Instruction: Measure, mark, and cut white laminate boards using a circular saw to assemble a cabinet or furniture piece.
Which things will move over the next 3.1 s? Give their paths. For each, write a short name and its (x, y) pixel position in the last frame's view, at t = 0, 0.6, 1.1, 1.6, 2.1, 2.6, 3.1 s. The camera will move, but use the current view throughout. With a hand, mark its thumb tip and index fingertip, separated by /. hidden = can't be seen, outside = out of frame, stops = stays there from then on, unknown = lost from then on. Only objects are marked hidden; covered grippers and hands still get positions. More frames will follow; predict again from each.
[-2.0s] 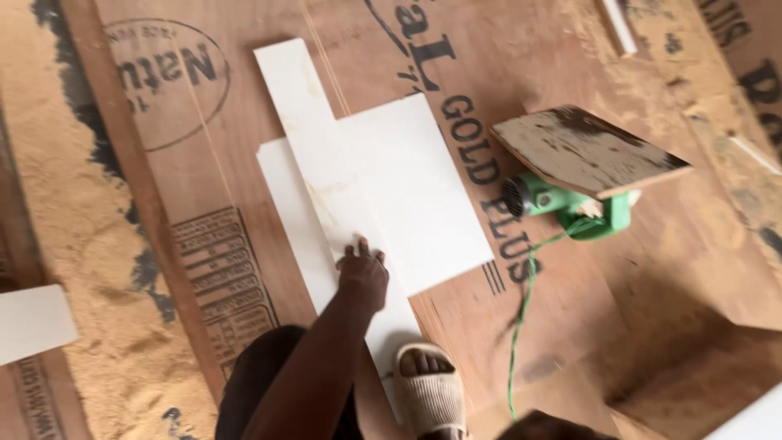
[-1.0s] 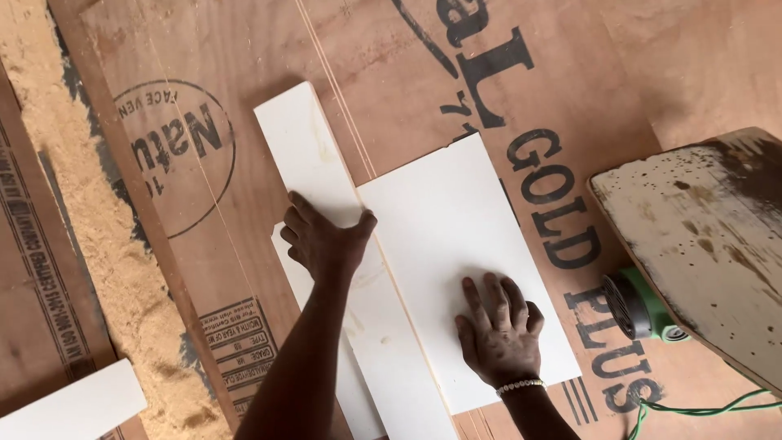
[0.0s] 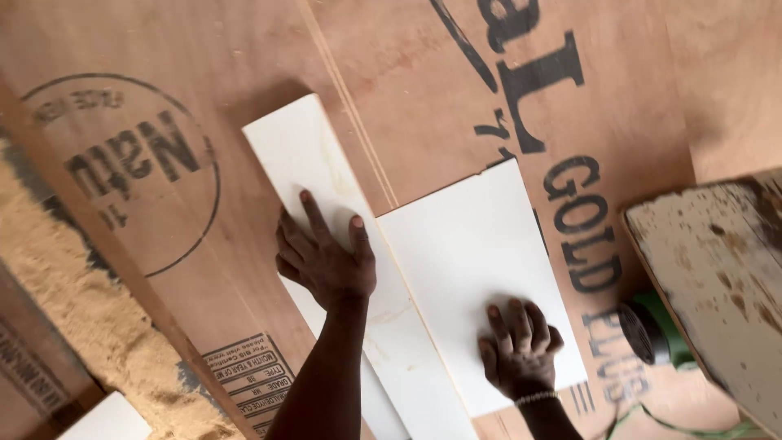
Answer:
green circular saw with wooden base: (699, 306) (699, 306) (699, 306) (733, 347) (764, 385) outside outside
long narrow white laminate strip: (367, 293) (353, 257) (364, 292) stops
left hand: (359, 218)/(304, 194) (356, 217)/(295, 193) (359, 228)/(297, 203) (435, 373)/(399, 330) (417, 365)/(392, 331) (416, 341)/(387, 303) (424, 340)/(396, 302)
right hand: (484, 339)/(493, 306) (490, 335)/(498, 305) outside unknown

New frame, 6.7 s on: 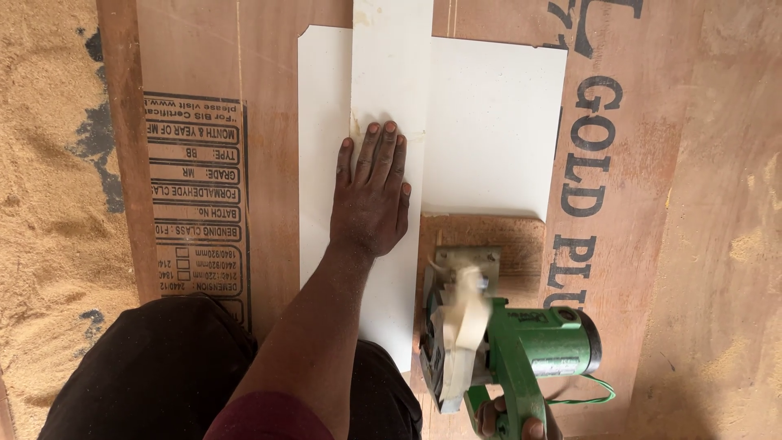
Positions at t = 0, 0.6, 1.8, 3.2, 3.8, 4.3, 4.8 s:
green circular saw with wooden base: (501, 336) (510, 260) (549, 15) (749, 120) (725, 118) stops
white laminate panel: (495, 153) (495, 153) (495, 153) (495, 153) (495, 153) (495, 153) (507, 135)
left hand: (402, 181)/(397, 135) (402, 181)/(398, 134) (404, 165)/(399, 115) (405, 147)/(398, 92) (410, 144)/(401, 88) stops
right hand: (541, 412)/(503, 393) (551, 322)/(507, 314) outside/(560, 35) (735, 165)/(728, 153) (586, 237)/(548, 212) (481, 225)/(557, 231) (493, 233)/(540, 247)

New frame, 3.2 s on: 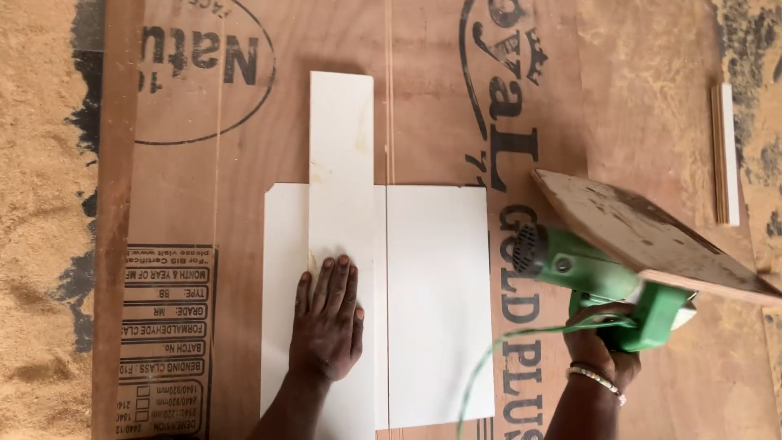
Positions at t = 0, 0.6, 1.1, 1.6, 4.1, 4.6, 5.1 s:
white laminate panel: (439, 303) (439, 303) (439, 303) (444, 296) hidden hidden outside
left hand: (358, 306)/(351, 264) (362, 303)/(353, 261) (362, 300)/(354, 259) (363, 300)/(354, 258) outside outside outside
right hand: (637, 309)/(628, 299) (515, 383)/(484, 360) (441, 373)/(515, 376) (458, 381)/(508, 394) unknown

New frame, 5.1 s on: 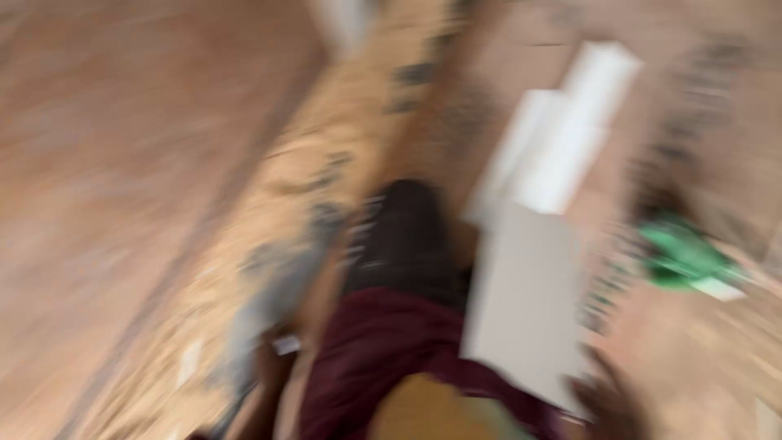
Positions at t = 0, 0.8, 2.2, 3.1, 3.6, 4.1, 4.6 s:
white laminate panel: (528, 299) (631, 332) (622, 369) (575, 352) (580, 366) (580, 342) (585, 347)
white and blue tape measure: (286, 346) outside outside (512, 387) (511, 403) (504, 388) (502, 386)
left hand: (316, 335)/(296, 315) outside outside (528, 406)/(529, 382) (523, 404)/(512, 403) (510, 390)/(511, 390) (505, 392)/(505, 387)
right hand: (511, 436)/(523, 394) outside outside outside outside outside outside

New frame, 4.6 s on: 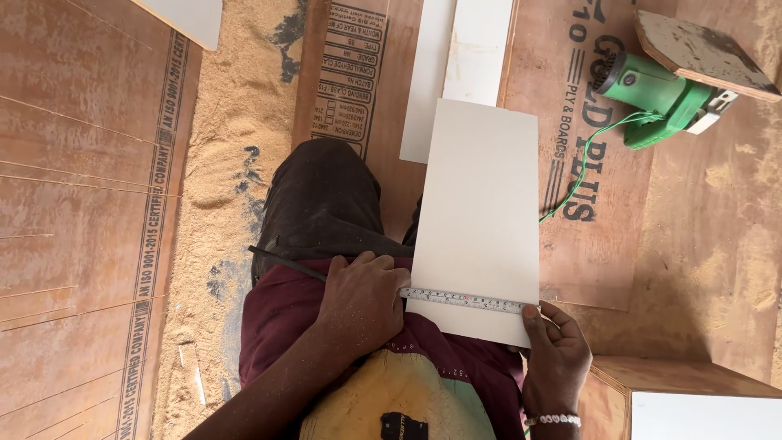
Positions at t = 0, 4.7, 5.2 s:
white laminate panel: (479, 220) (640, 321) (661, 352)
right hand: (531, 308)/(536, 305) (642, 332)/(671, 348) (668, 361)/(702, 376)

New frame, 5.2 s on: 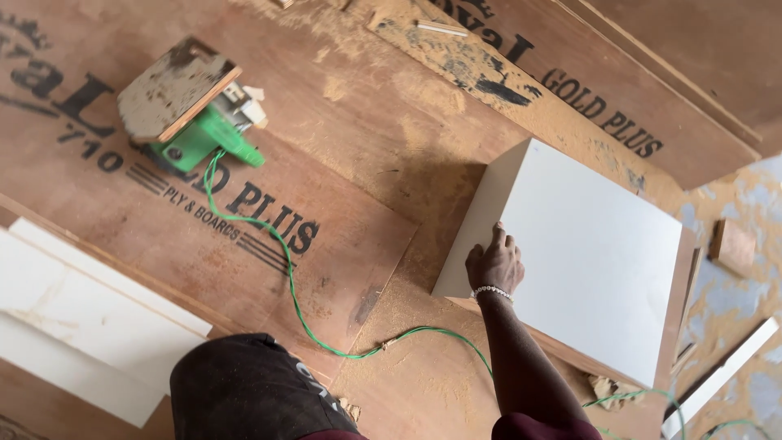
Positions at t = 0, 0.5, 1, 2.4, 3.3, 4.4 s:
white laminate panel: (480, 226) (479, 205) (479, 205) (465, 226) (467, 220) (463, 207)
white and blue tape measure: hidden (284, 337) (421, 290) (586, 309) stops
right hand: (479, 250)/(500, 225) (549, 230)/(575, 214) (556, 236)/(584, 217) (527, 255)/(553, 231) (525, 247)/(552, 223) (530, 242)/(558, 220)

